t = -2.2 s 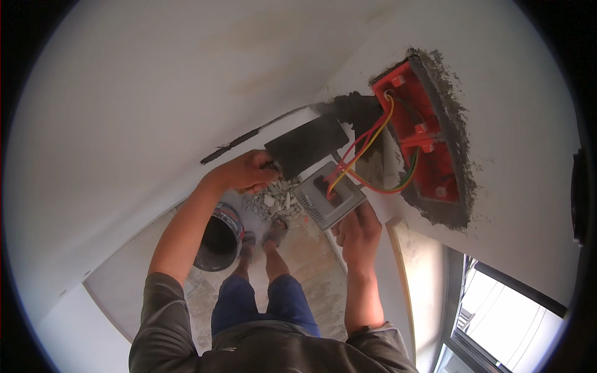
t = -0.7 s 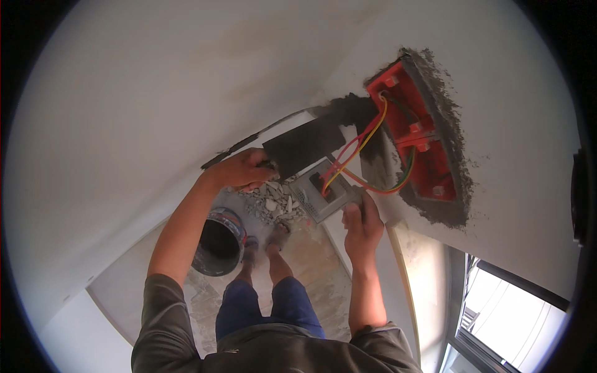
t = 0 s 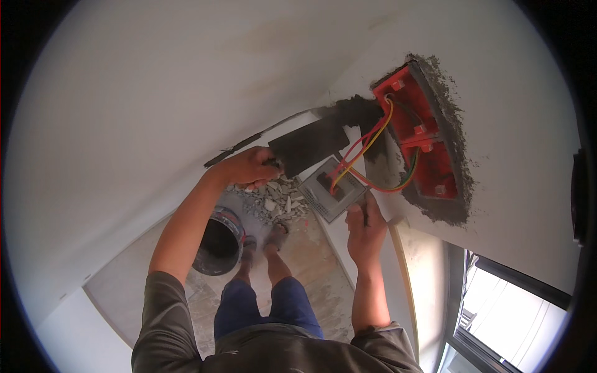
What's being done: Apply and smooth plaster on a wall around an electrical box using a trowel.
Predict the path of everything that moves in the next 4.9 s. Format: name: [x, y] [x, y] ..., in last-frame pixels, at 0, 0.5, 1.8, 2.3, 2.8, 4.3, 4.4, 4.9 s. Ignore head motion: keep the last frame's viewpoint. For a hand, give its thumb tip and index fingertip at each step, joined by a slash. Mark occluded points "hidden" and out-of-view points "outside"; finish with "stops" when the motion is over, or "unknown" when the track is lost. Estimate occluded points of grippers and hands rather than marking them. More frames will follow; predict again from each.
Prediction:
mortar-stained plastering trowel: [377, 156] [380, 160] [380, 156] [377, 150] [381, 158] [372, 144] [370, 147] [366, 147]
right hand: [355, 207]/[354, 199] [353, 219]/[359, 205] [354, 205]/[363, 184] [350, 206]/[356, 186] [346, 217]/[346, 202] [323, 205]/[328, 189] [317, 206]/[323, 189] [319, 209]/[325, 194]

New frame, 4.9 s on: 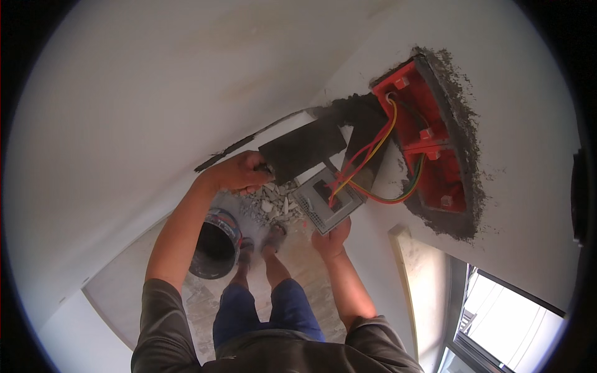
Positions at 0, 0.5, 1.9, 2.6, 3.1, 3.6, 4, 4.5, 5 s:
mortar-stained plastering trowel: [365, 149] [366, 150] [366, 133] [370, 145] [368, 147] [359, 155] [357, 149] [337, 133] [335, 140]
right hand: [315, 215]/[321, 200] [301, 214]/[316, 199] [343, 215]/[338, 202] [344, 219]/[338, 211] [341, 218]/[337, 209] [338, 222]/[335, 214] [338, 220]/[336, 208] [319, 212]/[321, 200] [328, 211]/[329, 193]

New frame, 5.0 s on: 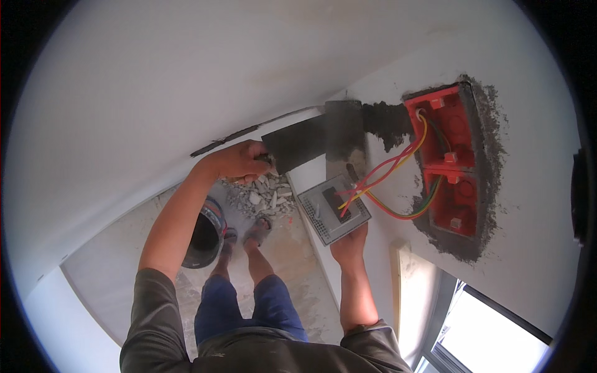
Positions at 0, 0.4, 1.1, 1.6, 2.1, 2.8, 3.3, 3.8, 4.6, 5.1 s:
mortar-stained plastering trowel: [345, 143] [357, 147] [356, 144] [357, 151] [358, 159] [359, 154] [350, 144] [356, 147] [371, 140] [362, 147]
right hand: [328, 214]/[331, 196] [333, 220]/[335, 204] [321, 218]/[316, 210] [327, 222]/[327, 207] [333, 229]/[337, 216] [332, 225]/[334, 209] [320, 209]/[330, 192] [323, 215]/[333, 196] [340, 216]/[341, 202] [350, 215]/[352, 200]

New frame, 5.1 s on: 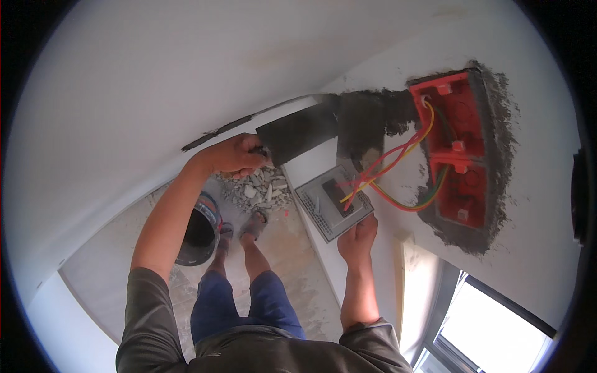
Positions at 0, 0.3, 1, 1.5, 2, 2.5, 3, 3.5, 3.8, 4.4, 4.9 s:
mortar-stained plastering trowel: [360, 135] [342, 135] [353, 129] [333, 138] [325, 143] [343, 152] [317, 146] [328, 163] [322, 151] [322, 164] [340, 145]
right hand: [349, 206]/[351, 190] [338, 205]/[331, 196] [342, 204]/[338, 189] [333, 209]/[330, 195] [335, 219]/[329, 211] [327, 213]/[330, 202] [321, 206]/[322, 195] [342, 220]/[335, 231] [336, 217]/[325, 218] [340, 220]/[330, 226] [323, 215]/[324, 201]

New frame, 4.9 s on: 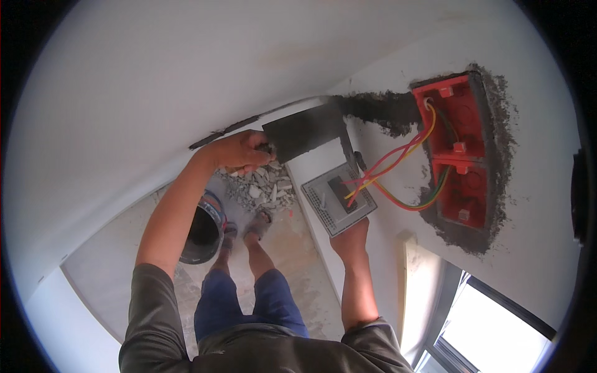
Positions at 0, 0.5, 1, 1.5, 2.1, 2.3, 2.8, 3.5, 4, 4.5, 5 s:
mortar-stained plastering trowel: [346, 145] [369, 140] [370, 146] [370, 138] [383, 150] [378, 145] [384, 159] [386, 153] [395, 157] [392, 133] [392, 158]
right hand: [329, 215]/[330, 201] [341, 210]/[343, 196] [346, 217]/[349, 206] [342, 211]/[344, 194] [351, 219]/[353, 211] [356, 213]/[356, 203] [351, 228]/[357, 214] [353, 221]/[359, 203] [355, 227]/[363, 208] [351, 209]/[356, 190] [346, 220]/[352, 199]

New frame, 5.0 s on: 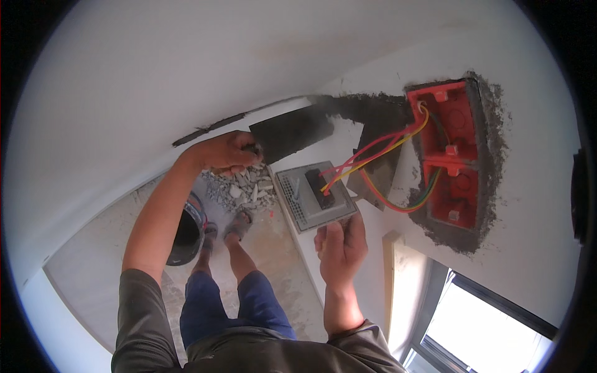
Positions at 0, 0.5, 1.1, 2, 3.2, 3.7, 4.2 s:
dark rectangular trowel: [290, 132] [290, 132] [291, 132] [290, 132] [293, 134] [284, 137] [260, 161]
mortar-stained plastering trowel: [379, 159] [387, 142] [386, 158] [388, 143] [382, 157] [389, 154] [363, 141]
left hand: [258, 158]/[254, 161] [259, 160]/[253, 163] [259, 162]/[253, 162] [257, 161]/[259, 162] [261, 161]/[257, 164] [255, 166]/[256, 167] [235, 192]/[230, 194]
right hand: [332, 220]/[338, 199] [343, 213]/[353, 191] [349, 225]/[355, 202] [351, 217]/[357, 193] [346, 218]/[349, 201] [350, 211]/[349, 201] [332, 205]/[332, 200]

